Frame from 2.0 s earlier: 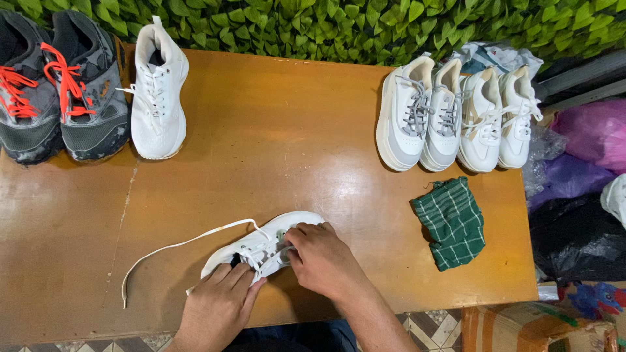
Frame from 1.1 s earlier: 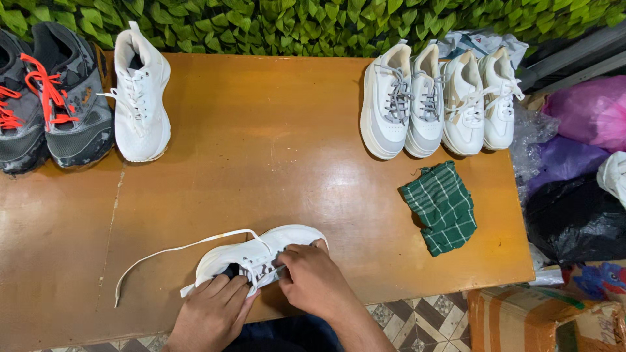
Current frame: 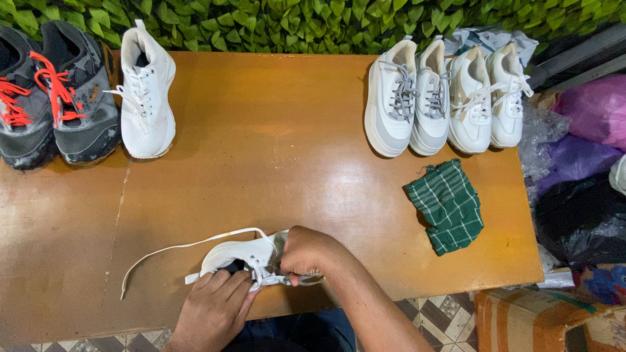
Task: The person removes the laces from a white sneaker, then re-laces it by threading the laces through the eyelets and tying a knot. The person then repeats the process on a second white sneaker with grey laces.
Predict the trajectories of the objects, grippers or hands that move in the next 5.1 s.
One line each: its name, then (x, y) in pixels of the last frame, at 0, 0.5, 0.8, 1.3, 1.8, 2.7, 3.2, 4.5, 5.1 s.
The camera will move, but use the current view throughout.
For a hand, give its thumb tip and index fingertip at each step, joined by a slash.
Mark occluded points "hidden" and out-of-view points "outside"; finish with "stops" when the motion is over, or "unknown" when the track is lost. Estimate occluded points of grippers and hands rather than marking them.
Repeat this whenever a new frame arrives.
white knit sneaker: (258, 260) (259, 259) (264, 257) (248, 256) (221, 263) (218, 263) stops
white shoelace: (223, 235) (224, 236) (288, 258) (302, 237) (276, 273) (246, 236) (245, 218) (268, 222) (269, 233)
left hand: (257, 294)/(251, 277) (256, 289)/(246, 281) (254, 285)/(243, 281) (234, 283)/(222, 278) (196, 280)/(193, 265) (209, 282)/(194, 263) (199, 280)/(196, 261) (204, 280)/(197, 253) (214, 286)/(199, 253)
right hand: (291, 274)/(290, 275) (280, 256)/(287, 263) (348, 185)/(345, 180) (434, 181)/(429, 184) (381, 231)/(386, 233) (265, 217)/(272, 219) (258, 228)/(259, 215) (323, 191)/(313, 186) (249, 268)/(247, 266)

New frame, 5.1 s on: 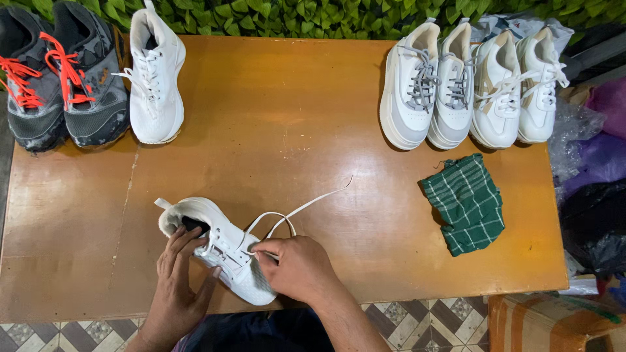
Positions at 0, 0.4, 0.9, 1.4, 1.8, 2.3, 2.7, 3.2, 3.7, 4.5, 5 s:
white knit sneaker: (219, 249) (219, 249) (219, 250) (217, 249) (218, 249) (215, 247) (214, 246) (215, 246) (220, 242) (242, 239) (253, 230)
left hand: (219, 271)/(205, 238) (218, 271)/(204, 238) (219, 272)/(205, 239) (219, 271)/(204, 238) (217, 274)/(203, 246) (224, 277)/(219, 263) (231, 268)/(226, 263) (234, 271)/(228, 267) (232, 282)/(224, 278) (249, 284)/(246, 242) (264, 266)/(247, 224)
right hand: (255, 255)/(253, 254) (254, 257)/(254, 256) (252, 256)/(255, 257) (245, 264)/(250, 261) (244, 258)/(248, 255) (244, 259)/(245, 254) (248, 262)/(244, 254) (246, 264)/(248, 248) (248, 277)/(257, 258) (263, 278)/(263, 284) unknown

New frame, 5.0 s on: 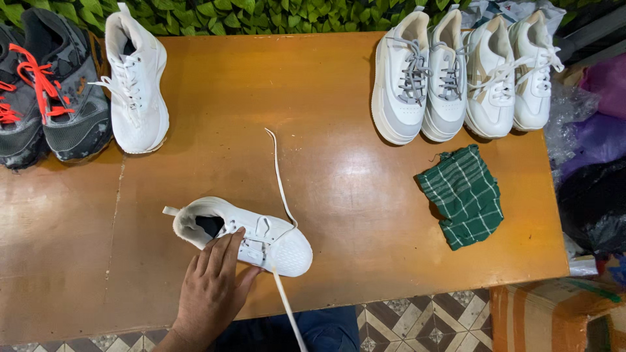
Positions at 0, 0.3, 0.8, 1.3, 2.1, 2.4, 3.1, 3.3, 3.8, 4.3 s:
white shoelace: (276, 226) (279, 229) (284, 236) (284, 209) (277, 202) (274, 234) (278, 245) (282, 247) (283, 238) (283, 241)
left hand: (258, 272)/(238, 231) (260, 273)/(237, 232) (260, 278)/(254, 244) (257, 276)/(257, 262) (258, 275)/(250, 254) (258, 275)/(258, 252) (248, 315)/(253, 299) (251, 351)/(251, 335) (311, 335)/(306, 328) (250, 263)/(237, 279)

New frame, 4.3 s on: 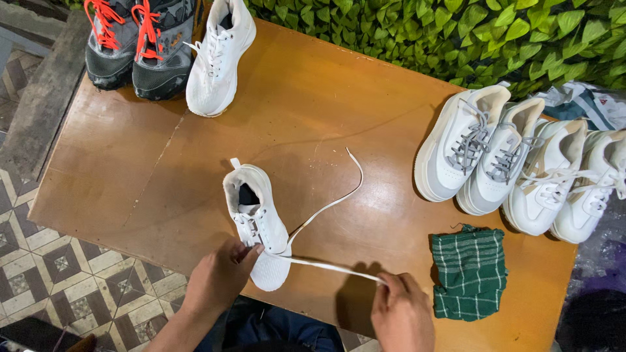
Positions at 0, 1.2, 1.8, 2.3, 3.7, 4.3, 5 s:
white shoelace: (291, 244) (298, 227) (298, 223) (301, 224) (299, 225) stops
left hand: (255, 251)/(239, 259) (254, 260)/(255, 254) (257, 254)/(252, 253) (249, 256)/(253, 254) (253, 265)/(249, 256) (253, 267)/(251, 257) (244, 263)/(243, 257)
right hand: (381, 284)/(383, 275) (270, 258)/(270, 252) (265, 255)/(268, 252) (263, 251)/(268, 251) (262, 256)/(265, 258) (261, 252)/(266, 256) (273, 267)/(278, 254)

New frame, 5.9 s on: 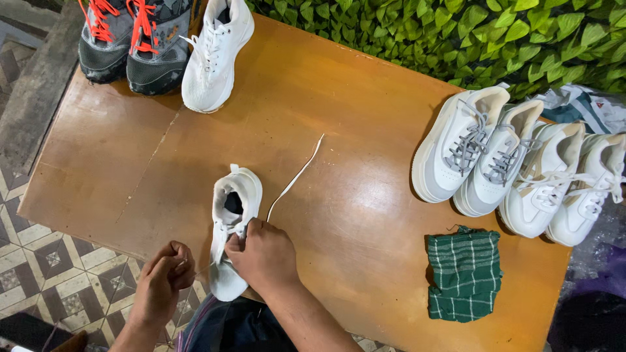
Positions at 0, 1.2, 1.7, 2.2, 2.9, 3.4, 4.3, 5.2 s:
white knit sneaker: (234, 233) (264, 223) (264, 223) (267, 221) (267, 216) (266, 216) (269, 217) (265, 220)
white shoelace: (271, 210) (245, 246) (274, 244) (273, 238) (220, 240) (220, 240) (261, 238) (258, 238)
left hand: (179, 257)/(181, 259) (155, 233)/(157, 234) (219, 264)/(216, 242) (251, 253)/(246, 241) (249, 262)/(249, 247) (244, 268)/(246, 246) (258, 248)/(254, 242) (248, 257)/(252, 244)
right hand: (233, 236)/(251, 236) (312, 159)/(322, 165) (362, 160)/(365, 158) (341, 211)/(341, 195) (259, 244)/(263, 242) (259, 247)/(263, 247) (277, 254)/(279, 240) (261, 262)/(262, 248)

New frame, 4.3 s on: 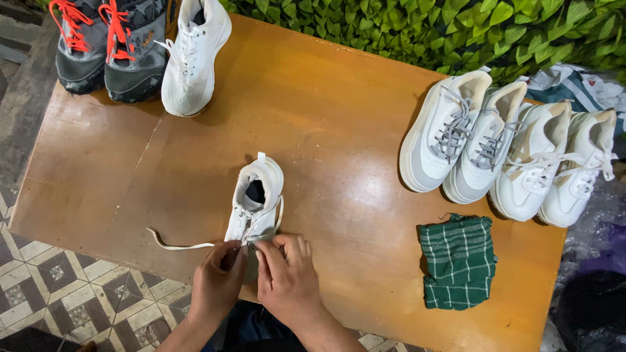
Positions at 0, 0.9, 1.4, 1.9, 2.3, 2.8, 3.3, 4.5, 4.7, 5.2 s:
left hand: (244, 251)/(239, 245) (231, 261)/(235, 247) (230, 262)/(237, 241) (234, 257)/(232, 251) (233, 254)/(230, 247) (230, 256)/(230, 249) (231, 267)/(233, 256) (226, 261)/(235, 248) (231, 255)/(233, 250) (230, 254)/(234, 247)
right hand: (259, 256)/(260, 242) (245, 265)/(244, 250) (242, 260)/(244, 249) (244, 253)/(248, 248) (237, 243)/(259, 245) (247, 244)/(259, 243) (258, 247)/(262, 243) (248, 249)/(255, 244) (247, 237)/(259, 233) (251, 249)/(256, 245)

